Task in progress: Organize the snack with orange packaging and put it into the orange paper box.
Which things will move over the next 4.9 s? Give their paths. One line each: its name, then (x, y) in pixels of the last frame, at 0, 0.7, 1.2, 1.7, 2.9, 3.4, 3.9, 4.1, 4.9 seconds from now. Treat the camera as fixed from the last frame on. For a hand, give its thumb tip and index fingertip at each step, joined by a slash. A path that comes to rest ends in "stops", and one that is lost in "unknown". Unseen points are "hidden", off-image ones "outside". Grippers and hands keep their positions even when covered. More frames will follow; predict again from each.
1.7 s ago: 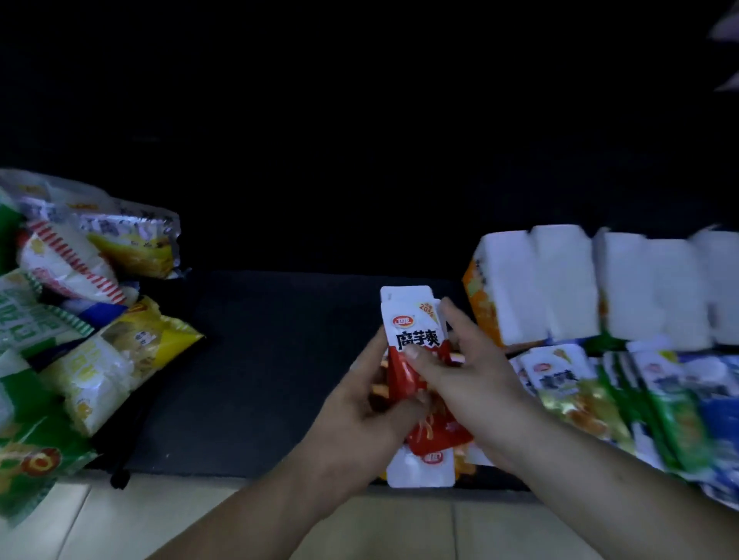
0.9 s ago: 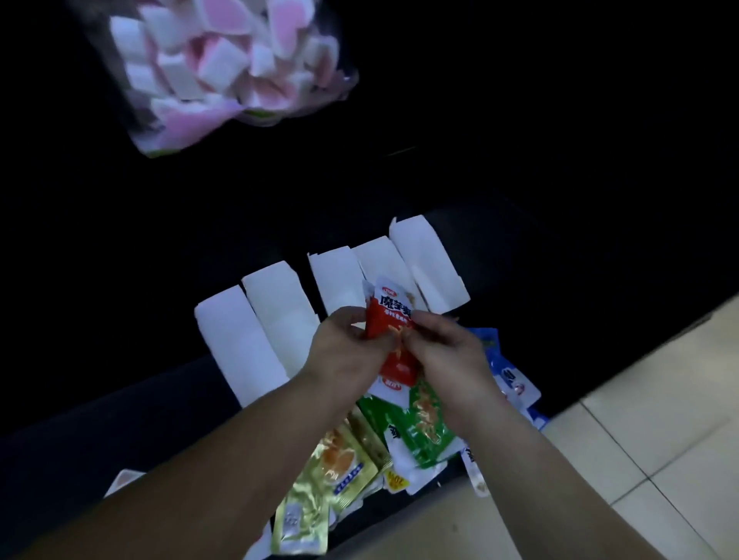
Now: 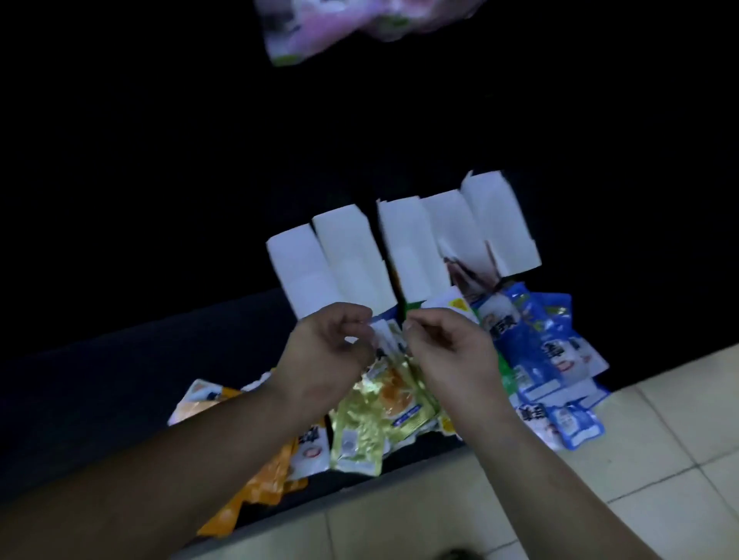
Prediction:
bunch of orange snack packets: (260, 462) (220, 447) (228, 439) (249, 449) (301, 334) (320, 319) (330, 311) stops
bunch of orange snack packets: (214, 410) (214, 410) (214, 410) (214, 410) (214, 410) (214, 410) (216, 445) (230, 438) (251, 439)
left hand: (366, 340)/(370, 322) (223, 472)/(188, 442) (222, 456)/(187, 443) (239, 463)/(208, 428) (273, 357)/(267, 301) (263, 360)/(256, 334) (223, 475)/(196, 425) (222, 476)/(224, 426) (221, 452)/(208, 427)
right hand: (406, 326)/(403, 317) (247, 454)/(257, 406) (243, 452)/(237, 409) (264, 438)/(252, 395) (291, 350)/(294, 313) (313, 351)/(316, 341) (233, 475)/(243, 420) (246, 450)/(249, 399) (257, 448)/(254, 404)

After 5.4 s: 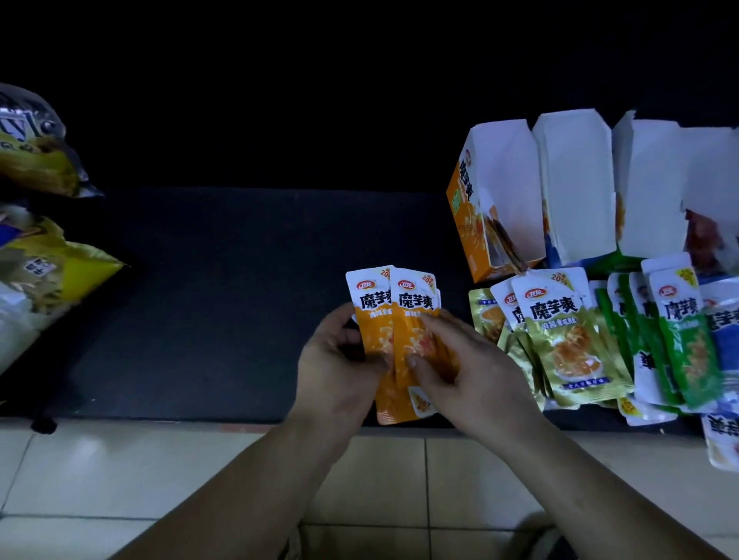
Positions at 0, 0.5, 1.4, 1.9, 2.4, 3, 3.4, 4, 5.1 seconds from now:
bunch of orange snack packets: (396, 341) (407, 342) (414, 312) (538, 185) (515, 213) (509, 221) (501, 231) stops
bunch of gold snack packets: (567, 338) (567, 338) (567, 338) (567, 338) (567, 338) (567, 338) (567, 338) (544, 337) (546, 345)
left hand: (388, 355)/(375, 302) (359, 364)/(351, 326) (419, 331)/(389, 268) (541, 205)/(572, 146) (534, 221)/(537, 179) (510, 233)/(481, 203) (492, 252)/(487, 219) (528, 371)/(510, 334) (561, 355)/(531, 323)
right hand: (410, 358)/(423, 305) (411, 360)/(420, 307) (437, 323)/(431, 284) (551, 203)/(564, 165) (556, 210)/(537, 192) (570, 229)/(563, 206) (561, 273)/(564, 235) (583, 371)/(568, 323) (578, 365)/(586, 320)

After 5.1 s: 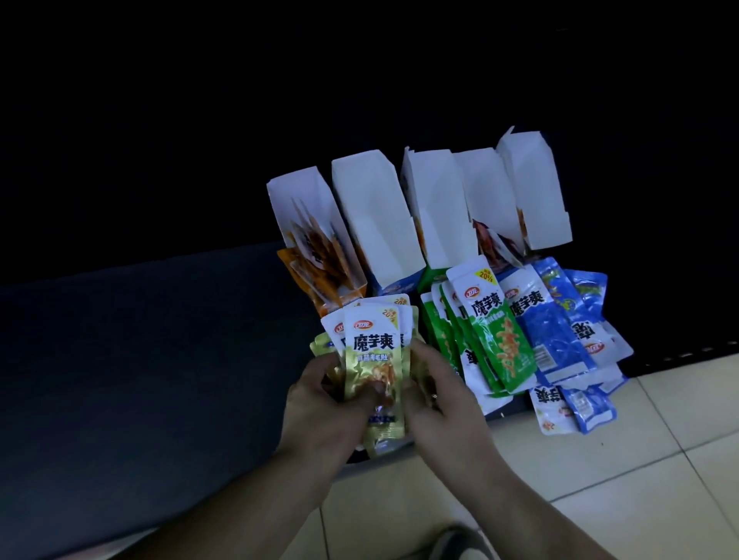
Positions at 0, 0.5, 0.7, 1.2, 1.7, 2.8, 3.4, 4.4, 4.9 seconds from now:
bunch of gold snack packets: (374, 369) (390, 348) (421, 343) (411, 358) (447, 337) (575, 214) (554, 223) (547, 224) (547, 224)
bunch of gold snack packets: (335, 352) (335, 352) (335, 352) (335, 352) (335, 352) (335, 352) (335, 352) (367, 376) (361, 367)
left hand: (387, 376)/(361, 351) (402, 394)/(399, 353) (423, 395)/(422, 348) (408, 394)/(398, 338) (429, 379)/(440, 301) (577, 254)/(603, 203) (552, 232)/(534, 193) (355, 403)/(310, 385) (347, 391)/(333, 353)
right hand: (405, 380)/(400, 338) (405, 368)/(404, 332) (426, 365)/(427, 330) (421, 380)/(430, 326) (453, 361)/(468, 295) (583, 227)/(590, 202) (578, 229)/(567, 221) (406, 370)/(402, 361) (373, 366)/(370, 325)

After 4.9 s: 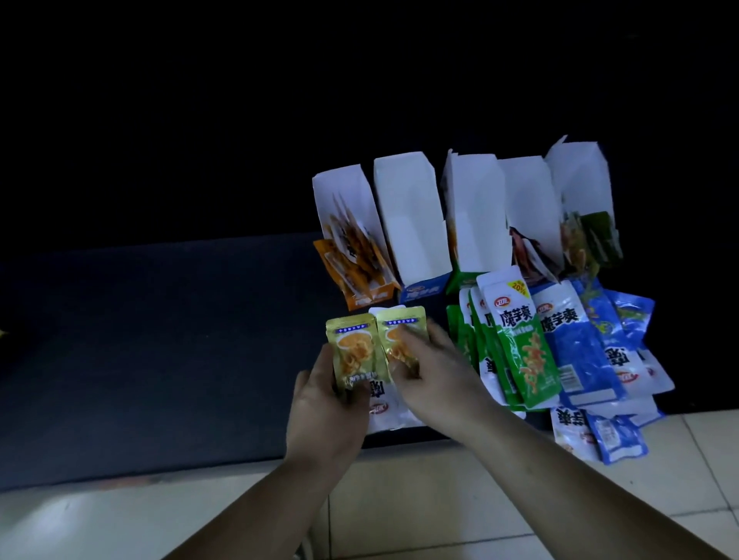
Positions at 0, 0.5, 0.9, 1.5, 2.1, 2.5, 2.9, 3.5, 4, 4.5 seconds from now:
bunch of gold snack packets: (376, 358) (374, 356) (381, 358) (385, 350) (415, 309) (595, 204) (608, 206) (584, 200) (618, 214) (610, 218)
left hand: (364, 380)/(355, 343) (363, 382)/(358, 339) (369, 385)/(362, 340) (390, 380)/(373, 323) (408, 351)/(395, 269) (597, 224)/(588, 147) (599, 233)/(618, 179) (605, 209)/(584, 167) (598, 219)/(594, 193) (551, 229)/(568, 197)
right hand: (391, 360)/(394, 322) (384, 364)/(397, 304) (384, 366)/(390, 324) (393, 361)/(395, 312) (437, 315)/(440, 268) (611, 213)/(626, 188) (617, 230)/(628, 204) (607, 222)/(603, 200) (617, 241)/(627, 204) (627, 227)/(641, 199)

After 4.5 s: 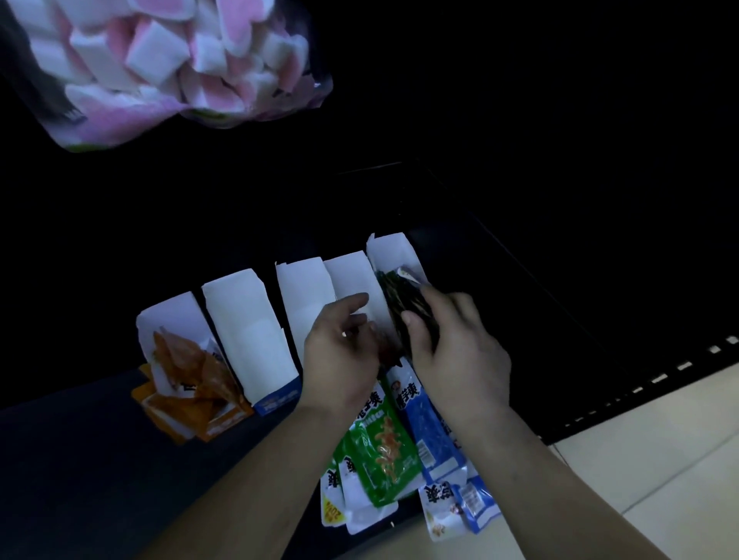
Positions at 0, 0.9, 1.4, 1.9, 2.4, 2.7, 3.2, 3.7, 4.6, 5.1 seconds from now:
bunch of gold snack packets: (409, 303) (427, 306) stops
bunch of green snack packets: (380, 441) (352, 427) (340, 445) (336, 452) (307, 460) (275, 376) (297, 329) (307, 330) stops
small bunch of green snack packets: hidden hidden hidden hidden (287, 485) (287, 485) (287, 485) (287, 485) (331, 453) (310, 405)
left hand: (362, 324)/(365, 296) (327, 486)/(337, 463) (316, 466)/(311, 439) (348, 467)/(323, 437) (314, 476)/(302, 434) (288, 389)/(265, 353) (307, 341)/(277, 302) (334, 389)/(301, 324) (336, 463)/(315, 439) (296, 426)/(287, 369)
right hand: (409, 315)/(421, 286) (364, 448)/(356, 413) (337, 463)/(332, 419) (357, 460)/(349, 422) (320, 453)/(319, 410) (296, 383)/(298, 339) (317, 348)/(308, 318) (331, 371)/(329, 337) (359, 482)/(347, 435) (337, 405)/(338, 398)

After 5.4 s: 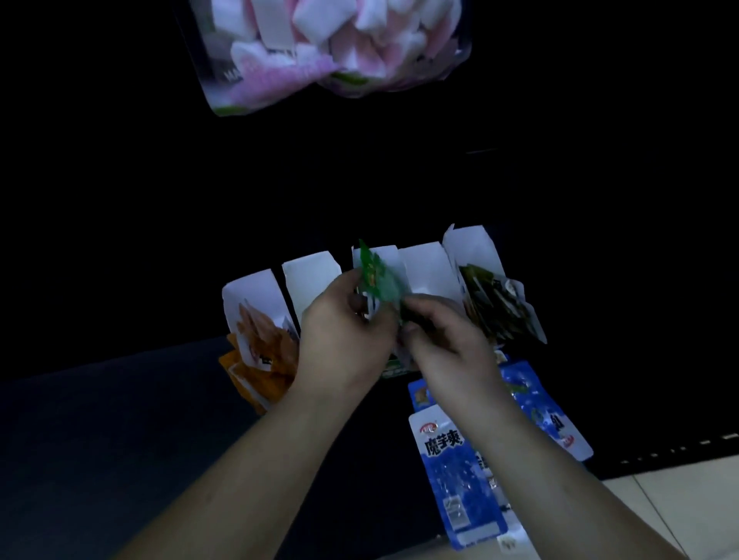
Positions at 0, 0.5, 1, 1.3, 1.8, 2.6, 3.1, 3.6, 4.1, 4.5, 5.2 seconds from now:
bunch of blue snack packets: (462, 462) (462, 462) (453, 450) (434, 447) (400, 453) (420, 444) (414, 452) (296, 349) (322, 350) stops
blue snack packet: hidden hidden hidden hidden hidden hidden hidden (371, 546) (371, 546) (371, 546) (386, 510)
pile of blue snack packets: (554, 427) (554, 427) (534, 429) (531, 438) (474, 436) (476, 435) (476, 435) (476, 435) (476, 435) (476, 435) (464, 444)
left hand: (393, 298)/(386, 268) (404, 428)/(405, 410) (457, 498)/(438, 442) (423, 491)/(415, 431) (392, 485)/(380, 434) (431, 455)/(400, 388) (413, 478)/(400, 408) (306, 389)/(273, 315) (311, 367)/(288, 311) (297, 376)/(301, 336) (389, 503)/(382, 501)
right hand: (407, 324)/(396, 302) (449, 388)/(447, 376) (468, 453)/(482, 401) (442, 464)/(457, 403) (427, 466)/(433, 416) (442, 438)/(445, 384) (441, 431)/(437, 391) (317, 353)/(324, 304) (332, 341)/(324, 330) (359, 380)/(351, 358) (436, 452)/(440, 405)

